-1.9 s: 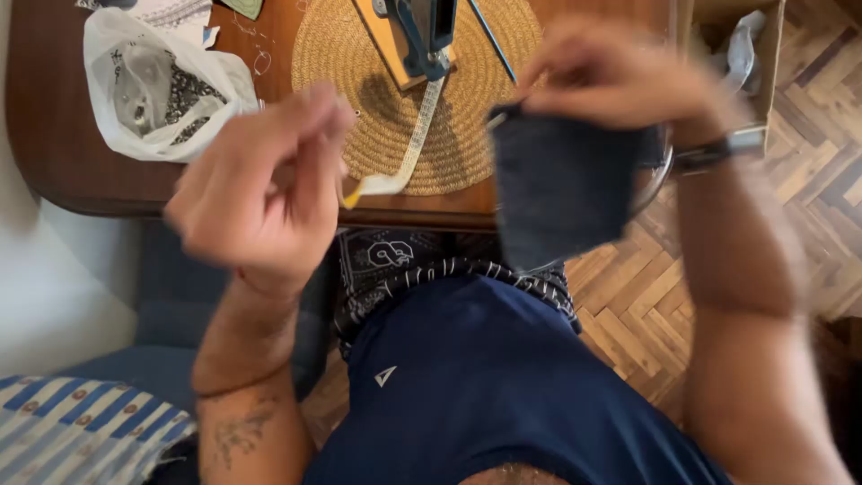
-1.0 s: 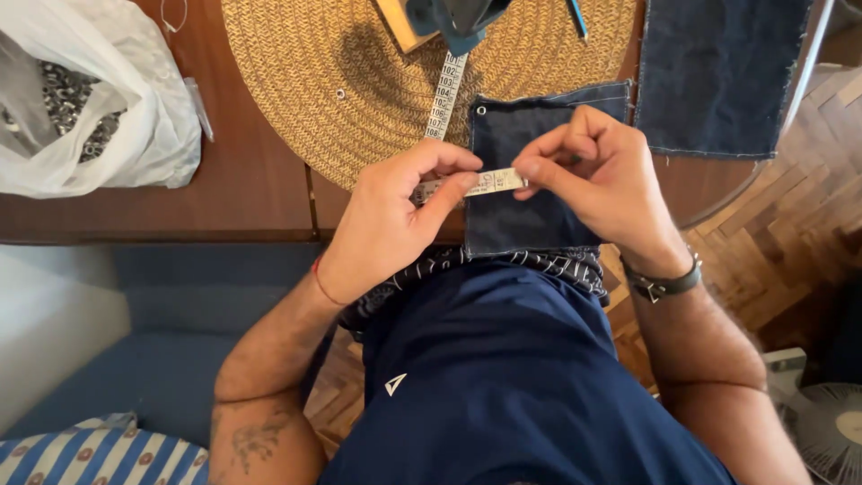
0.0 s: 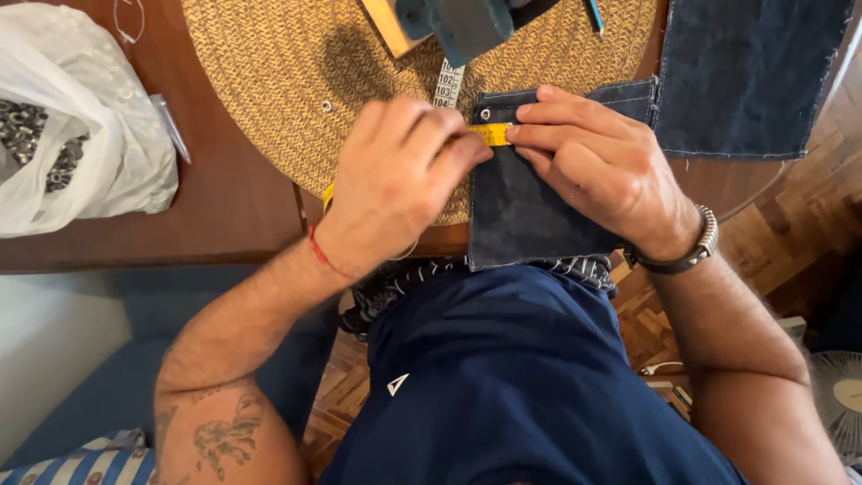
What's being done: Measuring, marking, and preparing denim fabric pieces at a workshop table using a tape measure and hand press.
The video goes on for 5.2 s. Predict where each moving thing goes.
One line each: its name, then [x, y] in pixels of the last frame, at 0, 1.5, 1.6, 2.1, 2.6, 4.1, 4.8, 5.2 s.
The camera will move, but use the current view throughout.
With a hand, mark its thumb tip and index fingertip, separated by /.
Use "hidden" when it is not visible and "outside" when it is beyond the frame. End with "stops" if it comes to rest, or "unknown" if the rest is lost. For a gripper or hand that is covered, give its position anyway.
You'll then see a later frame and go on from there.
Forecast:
yellow and white tape measure: [474, 135] [375, 140] [371, 131] [358, 130] stops
green-handled seam ripper: hidden [569, 108] [574, 103] [533, 115] [534, 113] [536, 109] [526, 112] [524, 111]
left hand: [492, 155]/[472, 135] [577, 267]/[502, 130] [567, 266]/[508, 129] [557, 271]/[505, 128] [552, 270]/[500, 130] stops
right hand: [517, 149]/[524, 148] [587, 118]/[526, 68] [577, 103]/[532, 69] [539, 113]/[533, 102] [548, 110]/[539, 108] [555, 104]/[543, 95] [538, 105]/[533, 100] [531, 102]/[532, 102]

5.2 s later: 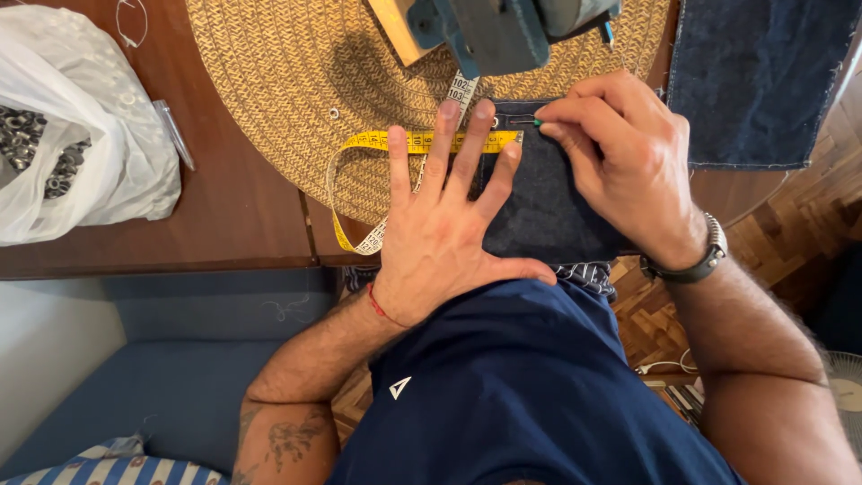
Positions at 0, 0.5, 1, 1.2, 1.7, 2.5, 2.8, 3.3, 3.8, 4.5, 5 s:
yellow and white tape measure: [373, 140] [371, 144] [360, 138] [358, 139] [357, 141] [360, 140] [362, 141] [362, 139] [359, 138] [358, 138] [339, 156]
green-handled seam ripper: [539, 123] [538, 122] [537, 122] [537, 122] [537, 126] [541, 126] [535, 128] [525, 129] [525, 128] [547, 124] [601, 151]
left hand: [563, 285]/[515, 141] [565, 276]/[516, 141] [554, 282]/[512, 141] [555, 281]/[516, 138] [555, 280]/[515, 137] [558, 288]/[516, 138] [558, 288]/[515, 140] [560, 285]/[516, 145] [561, 285]/[520, 141] [557, 282]/[517, 140] [523, 199]/[494, 159]
right hand: [546, 113]/[547, 113] [542, 115]/[546, 112] [542, 112]/[546, 112] [543, 112]/[543, 112] [546, 123]/[546, 117] [552, 117]/[546, 119] [547, 118]/[541, 117] [531, 119]/[532, 118] [531, 117]/[533, 116] [551, 114]/[554, 108] [611, 147]/[609, 139]

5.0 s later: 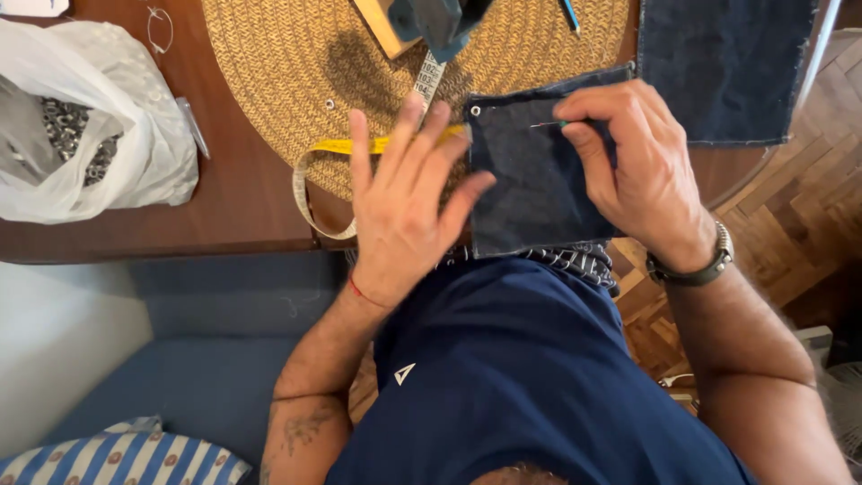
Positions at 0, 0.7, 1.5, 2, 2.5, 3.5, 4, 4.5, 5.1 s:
small dark denim piece with a corner eyelet: [550, 168] [550, 168] [532, 177] [538, 186] [529, 184] [526, 183] [526, 182] [527, 174] [540, 194]
yellow and white tape measure: [334, 145] [315, 161] stops
green-handled seam ripper: [562, 124] [670, 52] stops
left hand: [495, 173]/[467, 138] [305, 123]/[298, 109] [74, 102]/[81, 105] [82, 82]/[79, 103] [57, 126]/[55, 114] [52, 130]/[32, 105] [325, 160]/[337, 135] [329, 123]/[321, 107] [502, 226]/[501, 222]
right hand: [570, 120]/[570, 114] [511, 134]/[515, 91] [555, 114]/[556, 98] [589, 140]/[571, 115] [562, 141]/[560, 121] [550, 140]/[546, 118] [546, 134]/[545, 110] [568, 121]/[570, 107] [554, 158]/[551, 143]

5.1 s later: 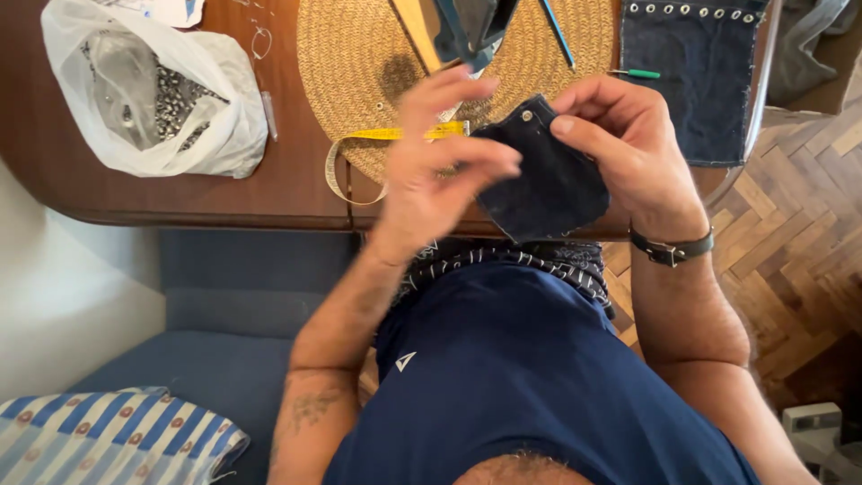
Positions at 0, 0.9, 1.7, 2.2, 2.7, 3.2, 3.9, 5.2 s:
small dark denim piece with a corner eyelet: [543, 172] [560, 205] [515, 194] [493, 250] [502, 237] [517, 232] [497, 212] [513, 239]
small metal eyelet: hidden hidden hidden [529, 269] [534, 252] [529, 251] [522, 249] hidden
left hand: [513, 165]/[512, 157] [528, 172]/[530, 165] [497, 177]/[503, 175] [512, 274]/[516, 275] [513, 262]/[522, 253] [511, 246]/[510, 224] [500, 273]/[515, 255] [516, 299]/[525, 294]
right hand: [554, 123]/[552, 114] [556, 158]/[551, 149] [547, 167]/[538, 179] [579, 275]/[548, 280] [574, 251]/[547, 258] [551, 272]/[530, 255] [559, 269]/[535, 251] [550, 280]/[555, 272]

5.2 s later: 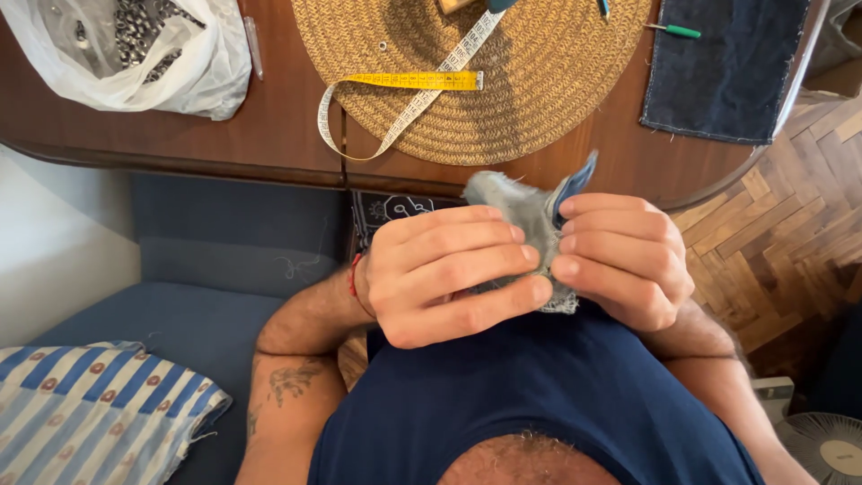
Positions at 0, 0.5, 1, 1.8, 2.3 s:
small dark denim piece with a corner eyelet: [532, 222] [536, 218] [525, 221] [521, 201] [513, 205]
left hand: [532, 290]/[543, 286] [539, 299]/[551, 297] [525, 302]/[538, 296] [528, 241]/[532, 260] [523, 259]/[529, 272]
right hand: [567, 269]/[573, 260] [573, 273]/[576, 267] [574, 280]/[561, 260] [538, 262]/[531, 244] [529, 255]/[524, 254]

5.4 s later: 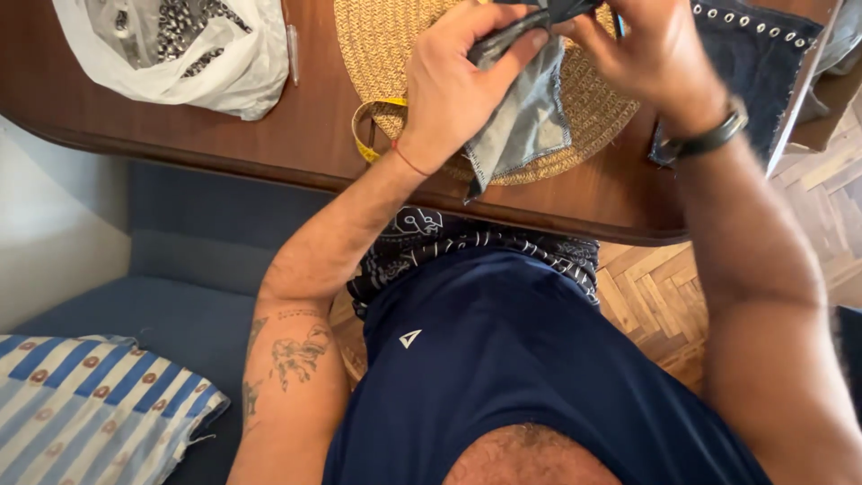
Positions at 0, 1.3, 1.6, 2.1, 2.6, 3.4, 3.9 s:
small dark denim piece with a corner eyelet: [523, 105] [500, 170] [512, 172] [518, 166] [514, 153] [525, 149] [523, 147]
green-handled seam ripper: [702, 78] [702, 78] [702, 78] [702, 78] [695, 76] [571, 120] [565, 124]
left hand: [537, 38]/[526, 18] [548, 132]/[533, 139] [557, 151]/[543, 146] [546, 128]/[539, 145] [542, 117]/[547, 116] [534, 105]/[533, 127] [534, 105]/[539, 109]

